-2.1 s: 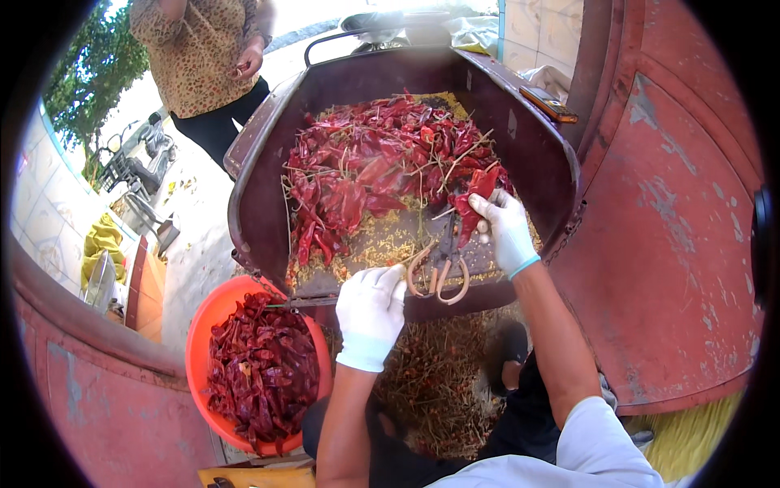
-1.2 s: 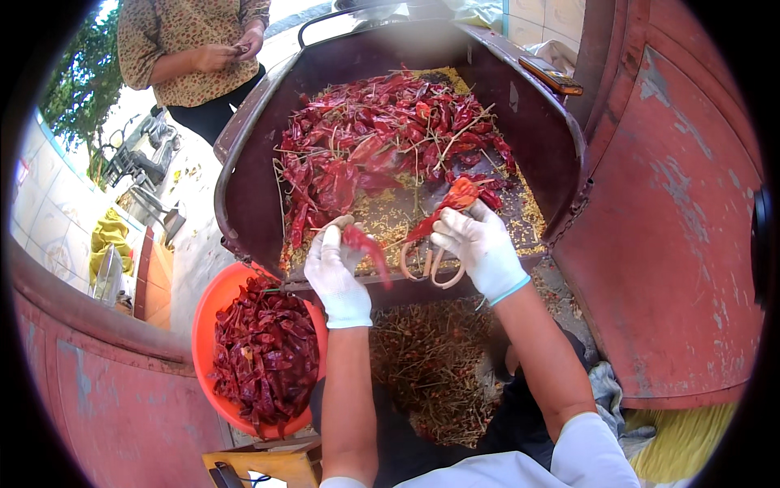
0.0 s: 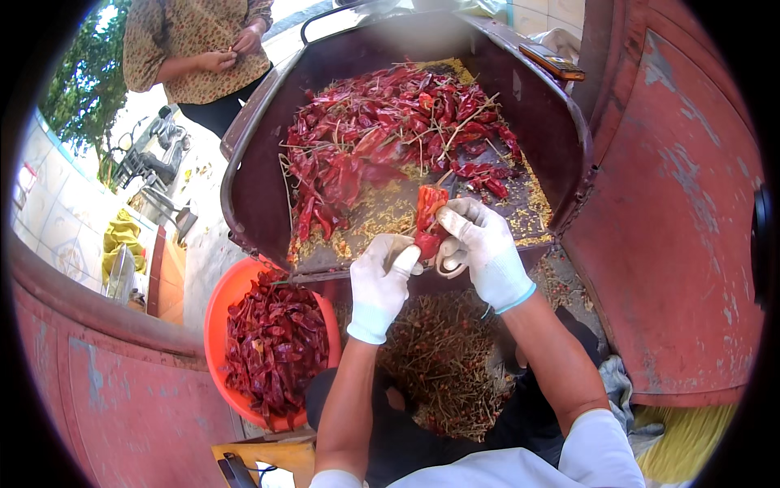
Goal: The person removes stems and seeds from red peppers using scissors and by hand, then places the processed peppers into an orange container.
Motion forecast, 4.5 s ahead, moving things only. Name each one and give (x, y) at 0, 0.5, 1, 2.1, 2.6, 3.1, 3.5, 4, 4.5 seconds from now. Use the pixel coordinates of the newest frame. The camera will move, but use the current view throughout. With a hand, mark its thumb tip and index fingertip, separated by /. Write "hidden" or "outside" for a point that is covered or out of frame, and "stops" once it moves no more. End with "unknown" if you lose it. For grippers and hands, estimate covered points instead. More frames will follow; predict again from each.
bunch of red and orange peppers: (428, 222) (426, 250) (422, 247) (410, 296) (405, 298) (429, 283) (428, 297) (417, 339) (446, 344)
left hand: (412, 246)/(411, 246) (397, 243)/(400, 242) (406, 245)/(411, 243) (395, 260)/(392, 249) (368, 245)/(388, 253) (422, 282)/(416, 269) (400, 270)/(405, 267) (380, 256)/(374, 251) (438, 261)/(434, 256)
right hand: (444, 213)/(439, 213) (437, 222)/(428, 215) (419, 241)/(414, 230) (394, 297)/(404, 294) (401, 302)/(402, 288) (416, 286)/(415, 256) (408, 296)/(424, 290) (398, 340)/(399, 340) (421, 347)/(415, 343)

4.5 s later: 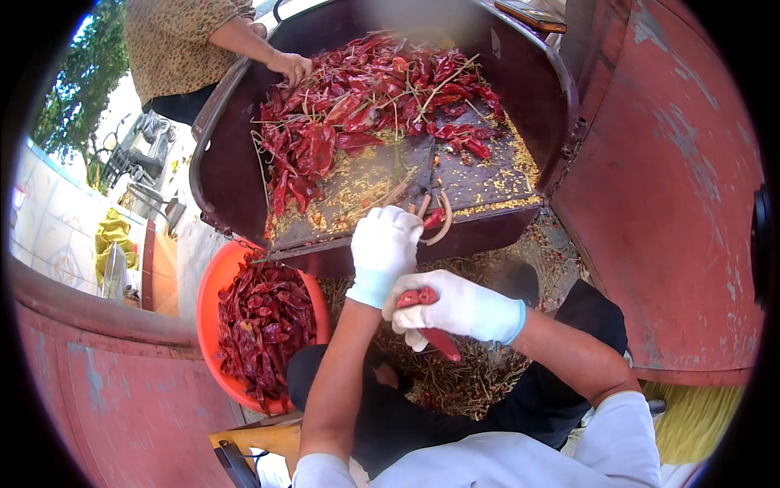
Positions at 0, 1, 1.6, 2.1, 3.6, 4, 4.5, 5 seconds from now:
bunch of red and orange peppers: (427, 316) (437, 261) (441, 261) (432, 256) (450, 245) (442, 253) (420, 263) (428, 260)
small dark red pepper: (433, 220) (416, 256) (412, 257) hidden hidden hidden hidden hidden
pale orange-red pepper: hidden hidden hidden hidden (366, 289) (359, 276) (395, 262) (409, 256)
left hand: (418, 228)/(414, 222) (405, 246)/(398, 242) (376, 240)/(399, 239) (395, 243)/(392, 240) (375, 298)/(370, 294) (365, 297)/(353, 277) (406, 281)/(410, 265) (401, 271)/(389, 254)
right hand: (399, 320)/(393, 316) (421, 256)/(423, 247) (418, 249)/(411, 246) (403, 271)/(412, 259) (434, 244)/(428, 239) (410, 264)/(410, 255) (405, 287)/(400, 248) (416, 258)/(416, 243)

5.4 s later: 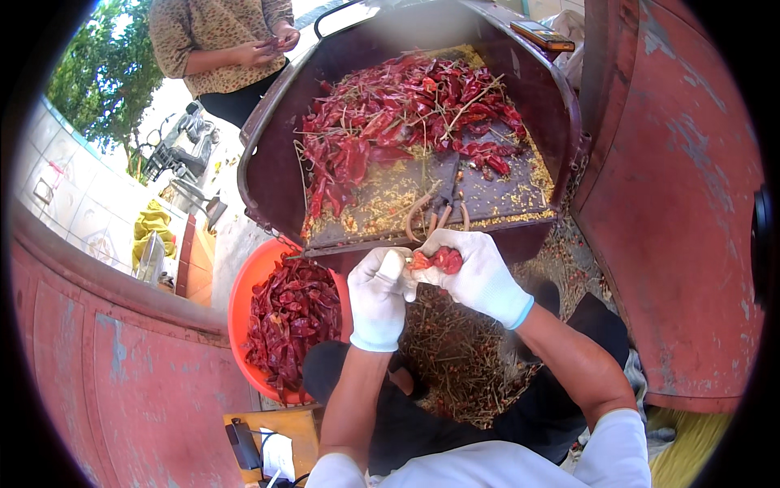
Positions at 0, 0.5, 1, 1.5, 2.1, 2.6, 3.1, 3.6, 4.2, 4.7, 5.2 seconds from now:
scissors with tan loop handles: (444, 200) (444, 200) (443, 200) (445, 215) (407, 241) (430, 245) (427, 254) (427, 268) (425, 266) (393, 243) (418, 251)
bunch of red and orange peppers: (439, 260) (446, 244) (505, 193) (508, 194) (515, 190) (505, 198) (496, 215) (491, 232) (478, 231) (487, 223) (485, 215)
pale orange-red pepper: (419, 261) (426, 240) hidden hidden hidden hidden hidden hidden hidden hidden hidden
left hand: (394, 251)/(408, 256) (391, 246)/(397, 243) (439, 229)/(423, 208) (434, 250)/(423, 223) (426, 242)/(410, 205) (427, 256)/(430, 220) (424, 264)/(429, 233) (431, 281)/(434, 254) (433, 279)/(434, 257) (412, 245)/(407, 232) (411, 265)/(415, 235)
right hand: (418, 269)/(425, 256) (425, 256)/(430, 236) (486, 187)/(489, 180) (489, 197)/(490, 179) (493, 194)/(492, 177) (494, 197)/(486, 178) (502, 211)/(481, 198) (494, 229)/(476, 221) (464, 224)/(455, 227) (469, 208)/(464, 210) (464, 208)/(468, 210)

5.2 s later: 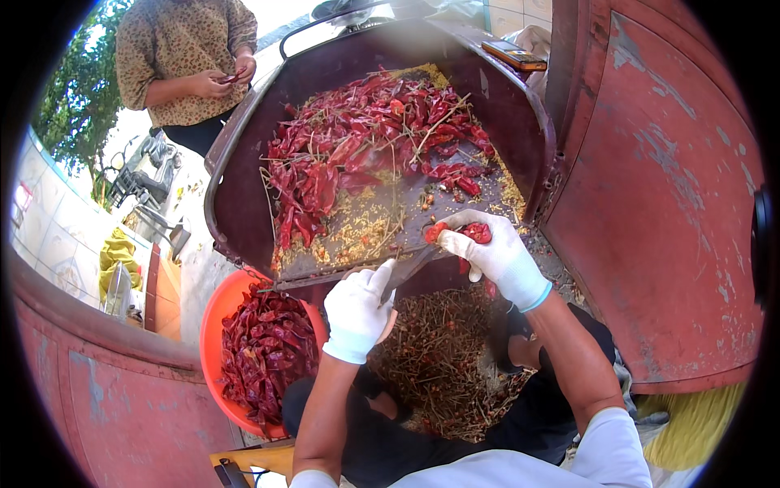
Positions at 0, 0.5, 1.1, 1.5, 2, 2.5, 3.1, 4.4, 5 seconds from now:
scissors with tan loop handles: (395, 279) (376, 278) (378, 276) (371, 273) (400, 271) (402, 274) (398, 272) (392, 280) (393, 273)
bunch of red and orange peppers: (463, 240) (465, 242) (436, 271) (430, 274) (438, 273) (428, 273) (424, 278) (412, 287) (413, 287)
left hand: (387, 293)/(390, 263) (397, 279)/(389, 266) (402, 275)/(402, 268) (385, 274)/(395, 264) (397, 279)/(388, 238) (399, 279)/(392, 241) (400, 288)/(383, 235) (388, 303)/(376, 248) (395, 288)/(385, 256)
right hand: (443, 235)/(445, 236) (456, 219)/(452, 227) (415, 264)/(419, 266) (423, 250)/(418, 261) (423, 248)/(420, 254) (414, 254)/(415, 257) (412, 252)/(413, 258) (399, 265)/(397, 267) (401, 263)/(405, 266)

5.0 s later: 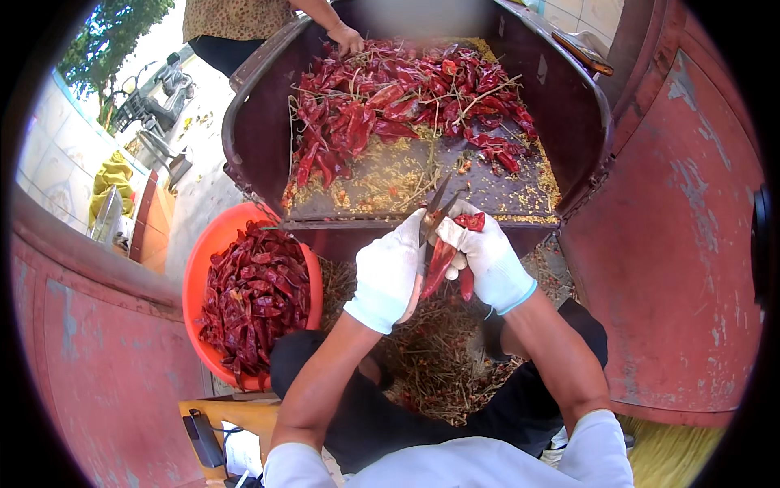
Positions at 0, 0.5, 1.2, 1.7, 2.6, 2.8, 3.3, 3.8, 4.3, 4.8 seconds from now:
scissors with tan loop handles: (425, 231) (399, 193) (437, 181) (428, 185) stops
bunch of red and orange peppers: (448, 249) (481, 226) (517, 187) (229, 248) hidden hidden hidden hidden hidden hidden
bunch of red peppers with long stalks: hidden hidden hidden (390, 111) (406, 132) (441, 151) (461, 152) (418, 185) (393, 201) (392, 223)
dry pepper stalk: hidden hidden hidden hidden hidden (487, 129) (509, 144) (469, 157) (438, 166) (443, 169)
left hand: (422, 247)/(418, 211) (402, 209)/(392, 175) (460, 220)/(457, 205) (466, 265)/(459, 257) (433, 263)/(427, 259) (423, 249)/(416, 240) (410, 201)/(401, 188) (423, 196)/(415, 175) (420, 198)/(411, 187) (415, 220)/(425, 224)
right hand: (439, 220)/(441, 226) (477, 199)/(474, 201) (521, 160)/(514, 164) (239, 260)/(242, 214) (402, 143)/(415, 137) (446, 160)/(447, 155) (463, 167)/(464, 162) (423, 212)/(413, 198) (417, 224)/(421, 217) (421, 216)/(415, 194)

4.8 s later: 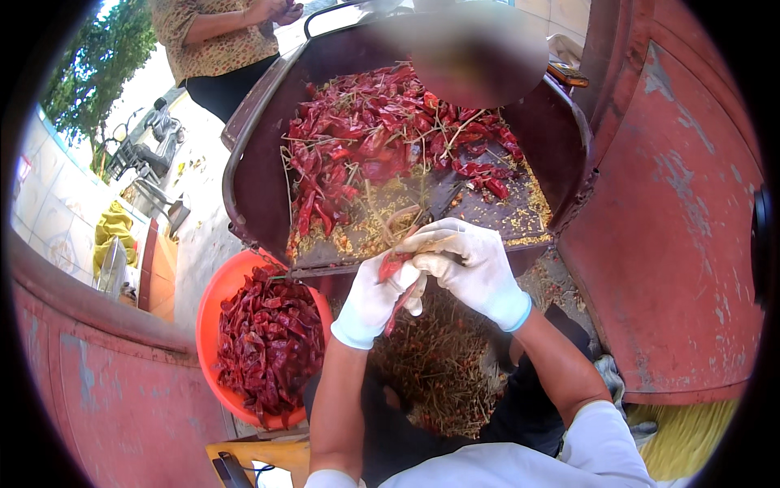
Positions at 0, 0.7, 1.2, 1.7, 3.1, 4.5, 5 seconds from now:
bunch of red peppers with long stalks: (395, 274) (411, 274) (425, 292) (407, 276) (429, 282) (441, 290) (415, 291)
dry pepper stalk: (435, 211) (442, 218) (469, 199) (493, 181) hidden (442, 248) (450, 299)
left hand: (415, 265)/(424, 264) (429, 263)/(430, 267) (431, 288)/(429, 277) (417, 255)/(424, 252) (443, 270)/(440, 275) (447, 299)/(438, 290) (429, 278)/(421, 252)
right hand: (420, 260)/(412, 241) (431, 232)/(425, 236) (432, 262)/(434, 259) (483, 192)/(473, 191) (441, 259)/(436, 248) (442, 259)/(437, 265) (459, 292)/(453, 267)

